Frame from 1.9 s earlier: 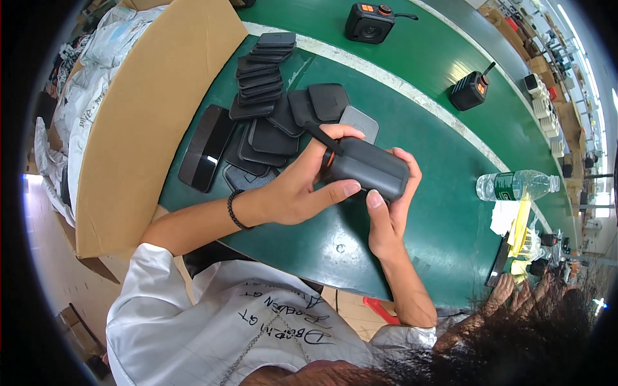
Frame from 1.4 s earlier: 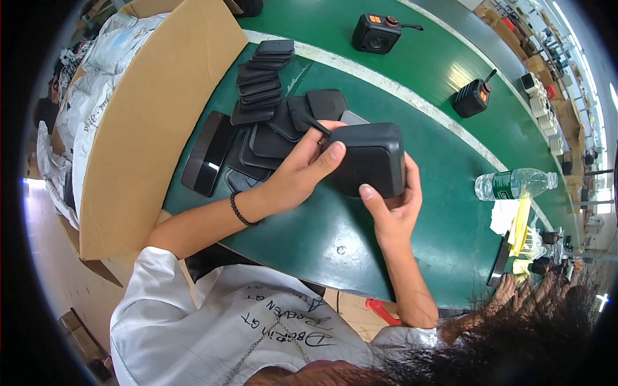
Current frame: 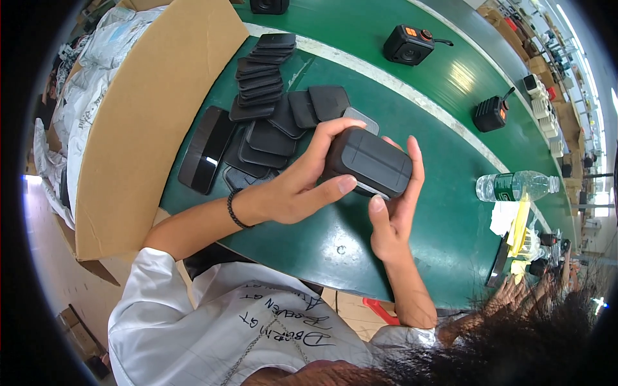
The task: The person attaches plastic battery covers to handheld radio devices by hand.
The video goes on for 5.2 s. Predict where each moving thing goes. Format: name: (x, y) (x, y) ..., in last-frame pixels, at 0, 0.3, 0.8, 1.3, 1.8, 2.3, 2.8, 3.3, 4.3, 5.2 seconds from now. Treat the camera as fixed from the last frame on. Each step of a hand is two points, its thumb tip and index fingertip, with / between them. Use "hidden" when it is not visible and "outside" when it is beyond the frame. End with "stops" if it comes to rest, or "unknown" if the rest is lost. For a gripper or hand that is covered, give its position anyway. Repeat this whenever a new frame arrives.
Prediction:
black speaker radio with orange buttons: (369, 162) (376, 170) (368, 159) (368, 163) (372, 173) (370, 174) (372, 173) (380, 157) (434, 52) (434, 52)
black speaker radio with orange buttons: (408, 45) (408, 45) (408, 45) (408, 45) (408, 45) (408, 45) (408, 45) (408, 45) (324, 77) (360, 157)
black square cover panel: (363, 120) (363, 120) (363, 120) (363, 120) (363, 120) (363, 120) (363, 120) (360, 126) (356, 136) (366, 175)
left hand: (352, 186)/(360, 128) (355, 196)/(360, 133) (362, 187)/(362, 127) (361, 192)/(364, 117) (351, 194)/(358, 136) (348, 196)/(354, 138) (356, 198)/(358, 140) (379, 141)/(381, 113) (315, 54)/(318, 47) (349, 150)/(366, 121)
right hand: (363, 202)/(407, 141) (387, 206)/(415, 147) (370, 185)/(405, 145) (355, 201)/(394, 146) (383, 204)/(402, 158) (374, 209)/(398, 158) (375, 206)/(400, 158) (410, 147)/(413, 136) (352, 158)/(374, 113) (373, 182)/(400, 156)

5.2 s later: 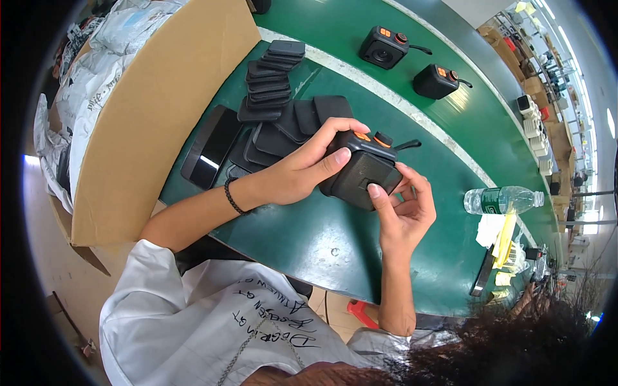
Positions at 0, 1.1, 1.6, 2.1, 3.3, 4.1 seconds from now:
black speaker radio with orange buttons: (361, 164) (361, 164) (356, 171) (359, 178) (383, 42) (450, 96)
black speaker radio with orange buttons: (383, 47) (383, 47) (383, 47) (383, 47) (433, 86) (292, 72)
left hand: (351, 157)/(367, 131) (350, 164)/(360, 136) (342, 154)/(356, 134) (343, 218)/(359, 139) (381, 49)/(378, 22) (287, 49)/(296, 50)
right hand: (368, 189)/(395, 166) (376, 186)/(394, 165) (376, 193)/(401, 147) (375, 191)/(388, 154) (434, 94)/(451, 68) (343, 145)/(344, 91)

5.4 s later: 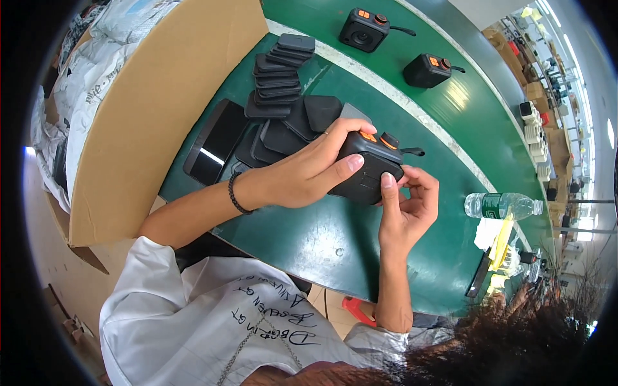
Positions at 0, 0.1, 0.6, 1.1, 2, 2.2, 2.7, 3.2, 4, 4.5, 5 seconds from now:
black speaker radio with orange buttons: (367, 164) (367, 165) (363, 165) (365, 169) (380, 168) (382, 169) (385, 177) (380, 168) (386, 177) (375, 166) (380, 190)
left hand: (359, 161)/(368, 134) (358, 161)/(368, 135) (348, 154)/(363, 133) (346, 148)/(363, 134) (353, 190)/(370, 121) (347, 191)/(372, 127) (359, 196)/(373, 140) (358, 159)/(362, 124) (360, 183)/(366, 136) (340, 145)/(354, 126) (358, 205)/(386, 127)
right hand: (384, 177)/(403, 169) (383, 179)/(401, 171) (382, 181)/(403, 168) (371, 191)/(391, 148) (382, 188)/(404, 144) (370, 199)/(404, 142) (378, 196)/(396, 155) (358, 188)/(402, 146) (370, 193)/(400, 155) (369, 187)/(376, 157) (358, 191)/(390, 158)

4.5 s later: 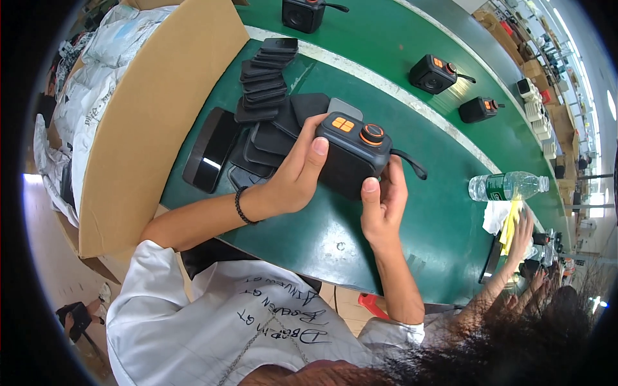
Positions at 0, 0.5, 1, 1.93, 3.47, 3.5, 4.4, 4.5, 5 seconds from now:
black speaker radio with orange buttons: (351, 154) (352, 172) (362, 164) (367, 157) (488, 107) stops
black speaker radio with orange buttons: (433, 74) (433, 74) (433, 74) (433, 74) (320, 96) (320, 100) (358, 157) (359, 157) (357, 165)
black square cover panel: (343, 172) hidden hidden (365, 167) hidden hidden hidden hidden hidden
black square cover panel: (346, 107) (346, 107) (346, 107) (346, 107) (384, 119) (389, 127) (359, 178) (361, 179) (352, 179)
left hand: (326, 140)/(341, 120) (350, 198)/(370, 117) (352, 180)/(353, 122) (362, 176)/(358, 115) (307, 76)/(314, 63) (310, 84)/(317, 67) (349, 154)/(365, 113) (351, 158)/(365, 114) (350, 163)/(364, 129)
right hand: (360, 179)/(367, 149) (350, 184)/(381, 148) (382, 184)/(394, 144) (401, 165)/(389, 143) (392, 133)/(403, 121) (404, 135)/(411, 126) (373, 172)/(391, 158) (372, 173)/(389, 160) (381, 172)/(417, 143)

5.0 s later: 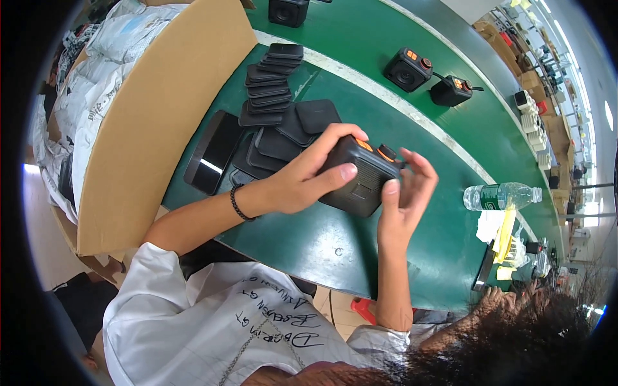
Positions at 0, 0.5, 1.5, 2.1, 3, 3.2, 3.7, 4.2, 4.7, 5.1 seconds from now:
black speaker radio with orange buttons: (359, 174) (358, 179) (400, 42) (473, 104) stops
black speaker radio with orange buttons: (408, 69) (408, 69) (437, 91) (328, 50) (336, 135) (350, 166) (347, 163) (351, 170) (357, 169) (351, 168)
black square cover panel: (318, 115) (318, 115) (318, 115) (318, 115) (402, 175) (353, 180) (352, 180) (359, 178) (362, 177) (348, 178)
left hand: (353, 171)/(366, 138) (350, 179)/(362, 140) (402, 46)/(386, 26) (329, 30)/(337, 18) (338, 115)/(344, 102) (348, 139)/(359, 125) (347, 155)/(360, 133) (345, 211)/(364, 131) (345, 197)/(368, 125) (344, 165)/(356, 128)
right hand: (382, 180)/(417, 153) (356, 188)/(388, 157) (433, 96)/(459, 77) (370, 79)/(378, 56) (383, 173)/(403, 142) (335, 207)/(370, 152) (336, 207)/(359, 167) (340, 204)/(363, 163) (352, 200)/(381, 153) (368, 194)/(377, 156)

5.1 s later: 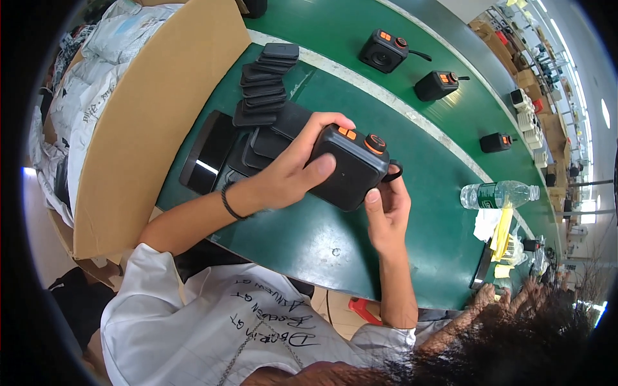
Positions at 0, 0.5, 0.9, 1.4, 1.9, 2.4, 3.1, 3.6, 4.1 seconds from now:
black speaker radio with orange buttons: (348, 166) (342, 164) (347, 155) (354, 33) (367, 49) (392, 83) (392, 83) (392, 83) (407, 84)
black speaker radio with orange buttons: (383, 51) (383, 51) (383, 51) (383, 51) (377, 73) (318, 110) (348, 150) (358, 174) (345, 151)
black square cover panel: (344, 177) (338, 172) (343, 162) hidden hidden hidden hidden hidden hidden
black square cover panel: (336, 175) (336, 175) (336, 175) (336, 175) (336, 175) (376, 165) (369, 184) (359, 189) (347, 165)
left hand: (340, 164)/(352, 125) (332, 140)/(344, 128) (331, 125)/(345, 118) (351, 29)/(339, 14) (377, 79)/(378, 37) (309, 95)/(313, 72) (338, 147)/(347, 113) (350, 181)/(360, 135) (341, 144)/(341, 113)
right hand: (364, 193)/(373, 154) (354, 180)/(365, 151) (345, 183)/(373, 138) (408, 81)/(431, 52) (401, 100)/(443, 79) (399, 172)/(390, 162) (389, 182)/(396, 168) (373, 187)/(387, 178) (402, 92)/(428, 71)

